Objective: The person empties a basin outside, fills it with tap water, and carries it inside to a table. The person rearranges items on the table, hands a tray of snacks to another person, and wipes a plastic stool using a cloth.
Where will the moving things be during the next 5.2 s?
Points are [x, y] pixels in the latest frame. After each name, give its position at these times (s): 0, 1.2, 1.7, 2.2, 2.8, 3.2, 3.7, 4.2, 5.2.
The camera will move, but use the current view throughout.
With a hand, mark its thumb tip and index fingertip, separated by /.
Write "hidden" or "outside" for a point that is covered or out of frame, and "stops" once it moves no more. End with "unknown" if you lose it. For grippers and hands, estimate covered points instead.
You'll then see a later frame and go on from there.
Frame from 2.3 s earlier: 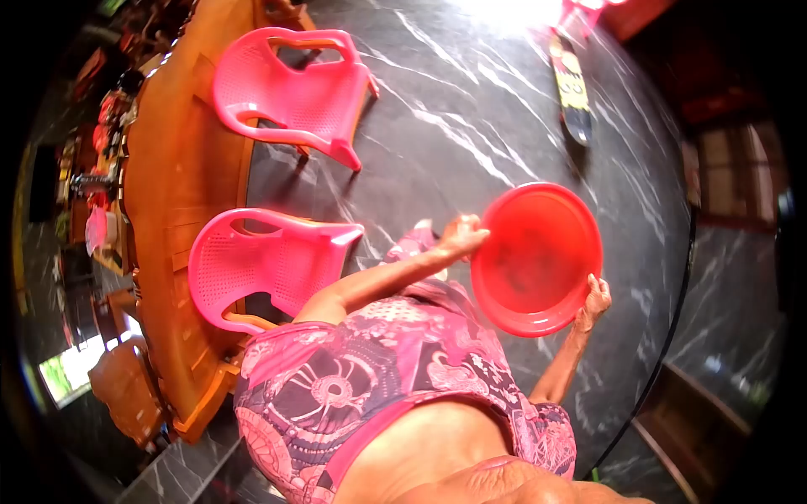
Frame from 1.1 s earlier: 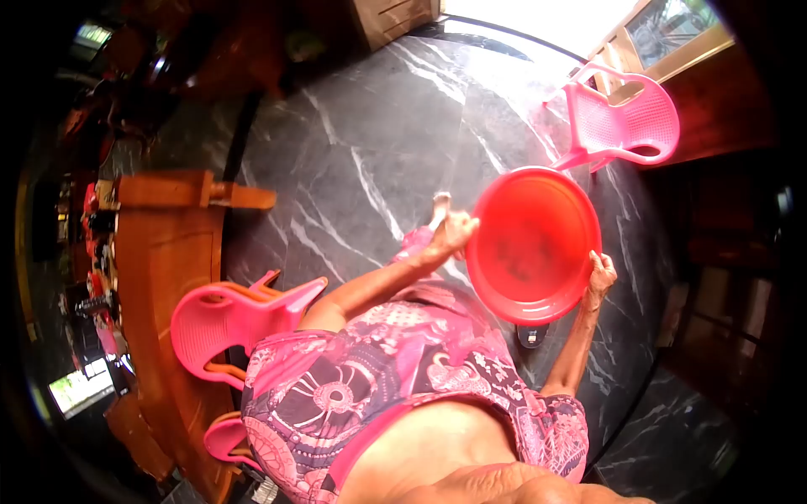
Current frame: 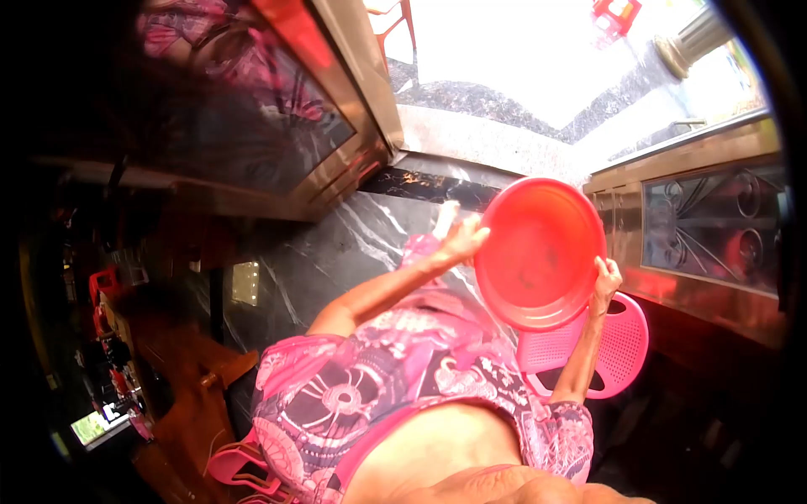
red plastic basin with floral print: [540, 255] [491, 146] [517, 25] [532, 14] outside outside outside outside outside
left hand: [487, 229]/[481, 233] [429, 122]/[427, 134] [478, 1]/[472, 8] [500, 9]/[499, 14] outside outside outside outside [336, 16]/[341, 16]
right hand: [598, 258]/[597, 262] [559, 151]/[560, 153] [568, 45]/[568, 47] [573, 15]/[575, 18] outside outside outside outside outside

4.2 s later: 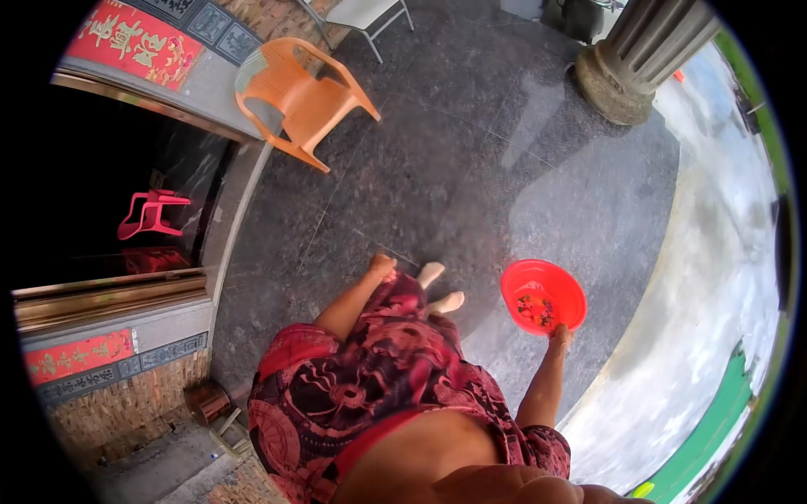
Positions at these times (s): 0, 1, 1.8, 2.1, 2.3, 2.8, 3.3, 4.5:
red plastic basin with floral print: [543, 297] [535, 260] outside [518, 1] outside outside outside outside
left hand: [395, 259]/[395, 264] [367, 130]/[369, 136] [377, 13]/[378, 16] outside outside outside outside outside
right hand: [559, 326]/[564, 317] [560, 285]/[560, 290] outside/[547, 3] outside/[541, 3] outside outside outside outside

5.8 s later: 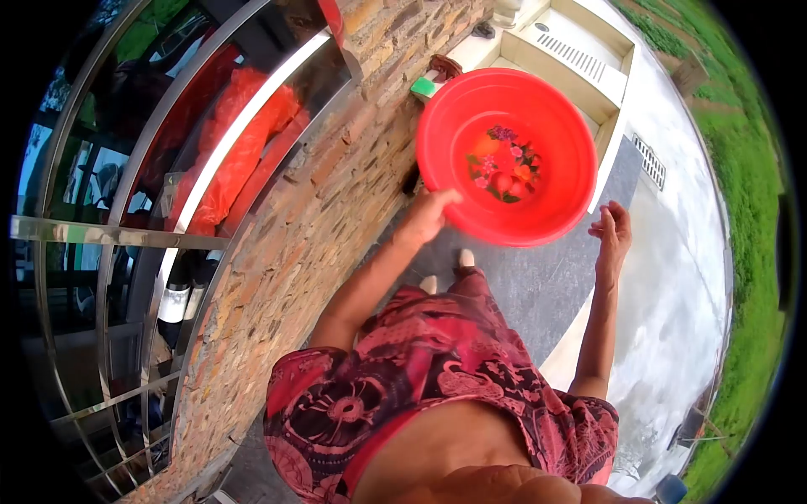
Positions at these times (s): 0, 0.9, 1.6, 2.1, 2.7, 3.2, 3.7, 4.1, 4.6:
red plastic basin with floral print: [507, 157] [524, 41] [520, 41] [522, 39] [528, 44] [528, 41] [527, 43] [527, 39] [521, 32]
left hand: [459, 196]/[458, 174] [506, 66]/[502, 62] [502, 64]/[500, 61] [505, 65]/[503, 60] [510, 70]/[506, 65] [511, 61]/[508, 58] [509, 66]/[510, 64] [508, 59]/[509, 59] [509, 59]/[505, 53]
right hand: [608, 209]/[609, 203] outside outside [592, 68]/[574, 74] [562, 76]/[550, 75] [564, 77]/[551, 73] [563, 78]/[551, 73] [564, 75]/[553, 71] [565, 61]/[553, 61]

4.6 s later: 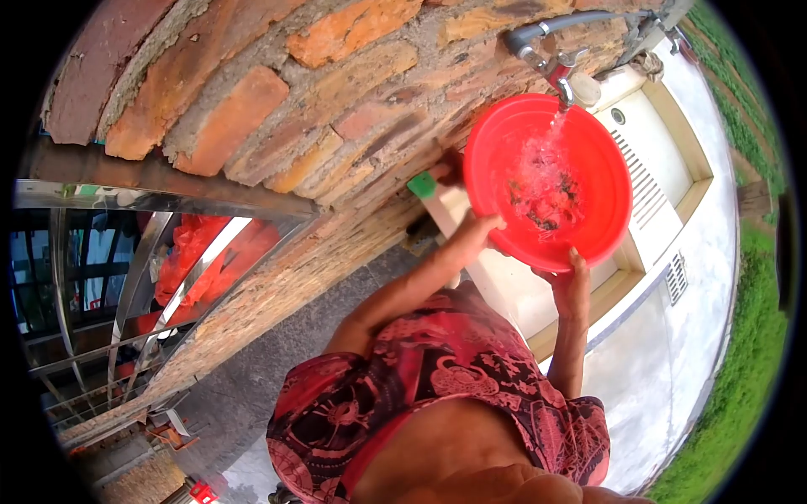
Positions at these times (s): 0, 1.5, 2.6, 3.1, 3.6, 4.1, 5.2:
red plastic basin with floral print: [547, 183] [526, 192] [532, 229] [474, 309] [371, 379] [270, 413] [194, 440]
metal tap handle: [570, 58] [565, 65] [589, 92] [578, 114] hidden hidden hidden
left hand: [504, 224]/[509, 206] [483, 234]/[485, 217] [501, 263]/[507, 239] [447, 341]/[448, 311] [367, 426]/[361, 410] [297, 443]/[290, 433] [210, 457]/[208, 452]
right hand: [574, 253]/[567, 234] [577, 81]/[581, 49] [593, 108]/[612, 84] [585, 212]/[601, 189] [413, 343]/[412, 320] [275, 394]/[268, 380] [184, 424]/[183, 420]

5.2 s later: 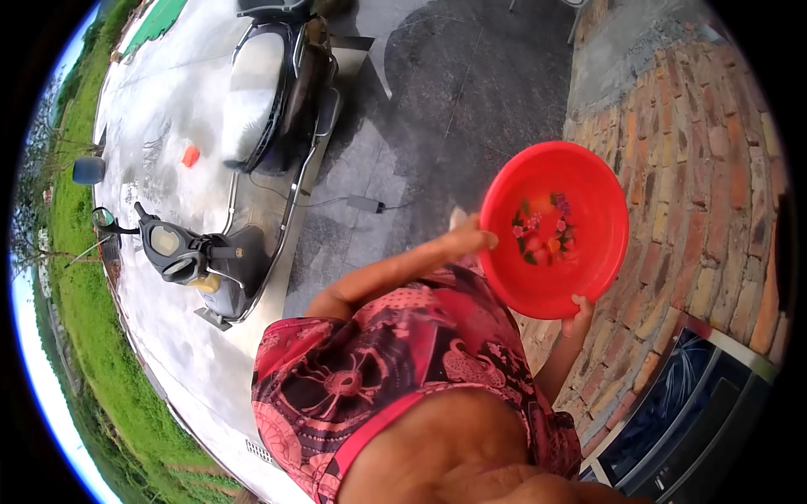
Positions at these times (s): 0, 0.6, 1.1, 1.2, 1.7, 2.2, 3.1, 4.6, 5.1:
red plastic basin with floral print: [554, 229] [535, 18] outside outside outside outside hidden hidden hidden
left hand: [493, 244]/[505, 230] [487, 8]/[495, 12] outside outside outside outside unknown
right hand: [579, 297]/[586, 275] [575, 64]/[576, 60] outside outside outside outside unknown

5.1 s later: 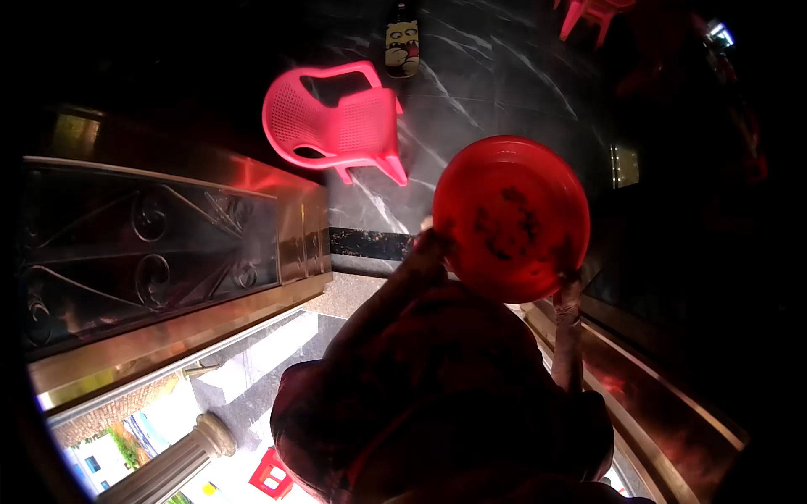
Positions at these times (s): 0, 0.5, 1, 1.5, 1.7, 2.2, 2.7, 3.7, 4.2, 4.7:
red plastic basin with floral print: [511, 219] [528, 97] outside outside outside outside outside outside outside outside
left hand: [455, 244]/[453, 224] [478, 89]/[480, 90] outside outside outside outside outside outside outside unknown
right hand: [558, 274]/[557, 265] [571, 162]/[571, 157] [561, 23]/[560, 22] outside outside outside outside outside outside outside

